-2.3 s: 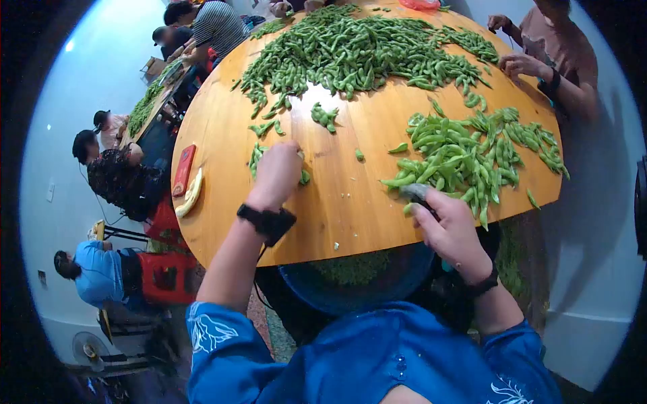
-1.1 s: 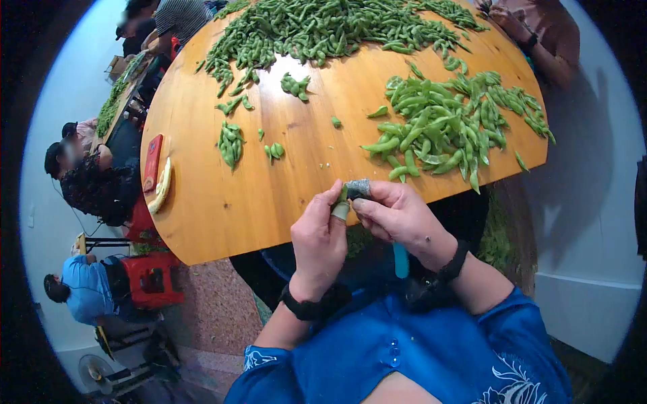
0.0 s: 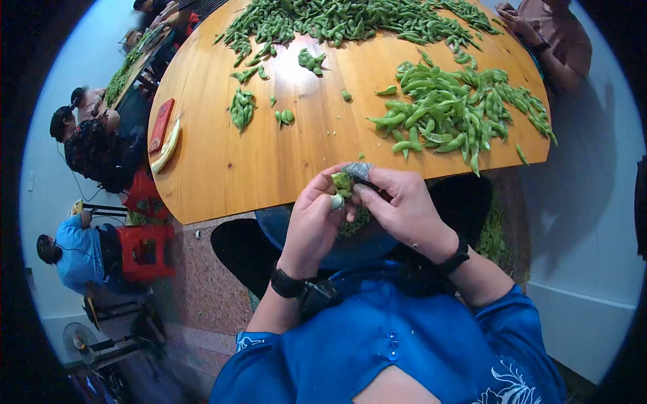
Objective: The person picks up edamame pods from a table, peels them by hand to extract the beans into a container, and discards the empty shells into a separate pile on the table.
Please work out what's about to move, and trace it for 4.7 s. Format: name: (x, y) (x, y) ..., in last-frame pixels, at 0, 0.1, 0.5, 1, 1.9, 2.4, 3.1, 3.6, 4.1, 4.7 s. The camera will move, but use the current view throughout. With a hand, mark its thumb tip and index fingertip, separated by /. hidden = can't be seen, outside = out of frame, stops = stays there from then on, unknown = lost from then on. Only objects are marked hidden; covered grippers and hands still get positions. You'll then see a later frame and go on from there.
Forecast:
small knife with teal handle: (376, 190) (373, 191) (449, 176) (411, 154) (408, 231) (410, 235) (377, 208) (441, 134) (422, 209) (411, 234)
green edamame pod: (288, 117) (288, 117) (288, 117) (305, 136) (343, 178) (352, 188) (344, 197) hidden hidden hidden
green edamame pod: (279, 119) (279, 119) (279, 119) (279, 119) (279, 119) (279, 119) (279, 119) (279, 119) (331, 135) (357, 179)
left hand: (339, 185)/(349, 165) (336, 189)/(342, 166) (302, 172)/(305, 160) (304, 125)/(302, 121) (343, 188)/(346, 164) (346, 196)/(355, 173) (341, 201)/(350, 178) (291, 152)/(295, 141) (327, 148)/(325, 140) (348, 187)/(353, 174)
right hand: (360, 192)/(345, 175) (359, 193)/(346, 177) (430, 123)/(423, 115) (402, 155)/(392, 139) (362, 189)/(356, 200) (370, 193)/(365, 204) (359, 206)/(346, 194) (432, 128)/(431, 126) (386, 156)/(374, 149) (370, 191)/(357, 195)

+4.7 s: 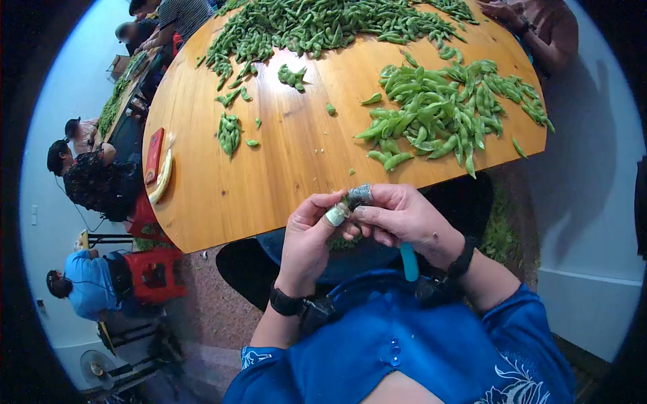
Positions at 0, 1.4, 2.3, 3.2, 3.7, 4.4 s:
small knife with teal handle: (406, 250) (372, 239) (398, 247) (400, 263) (418, 233) (434, 145)
green edamame pod: (346, 201) (339, 235) hidden hidden hidden hidden
green edamame pod: (253, 143) (253, 143) (311, 197) (311, 224) (346, 174) hidden
left hand: (338, 208)/(343, 194) (310, 217)/(309, 205) (336, 204)/(331, 184) (346, 213)/(347, 201) (328, 228)/(335, 213) (232, 150)/(228, 149)
right hand: (359, 211)/(348, 216) (361, 240)/(351, 228) (352, 204)/(343, 204) (359, 216)/(347, 212) (385, 180)/(375, 165) (421, 141)/(415, 129)

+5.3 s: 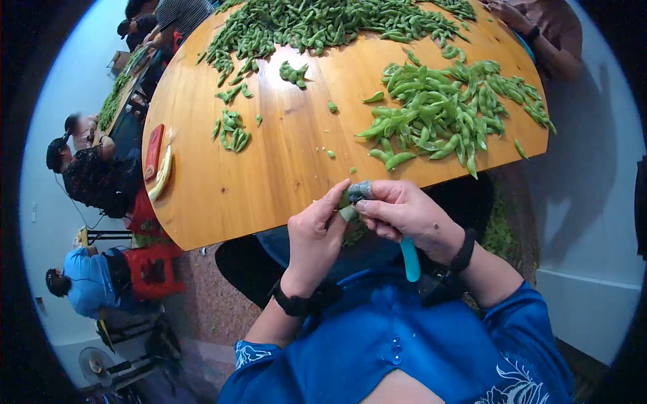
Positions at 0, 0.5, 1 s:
small knife with teal handle: (406, 246) (409, 249) (409, 265)
right hand: (361, 205)/(357, 214) (364, 208)/(360, 218) (356, 226)/(348, 224)

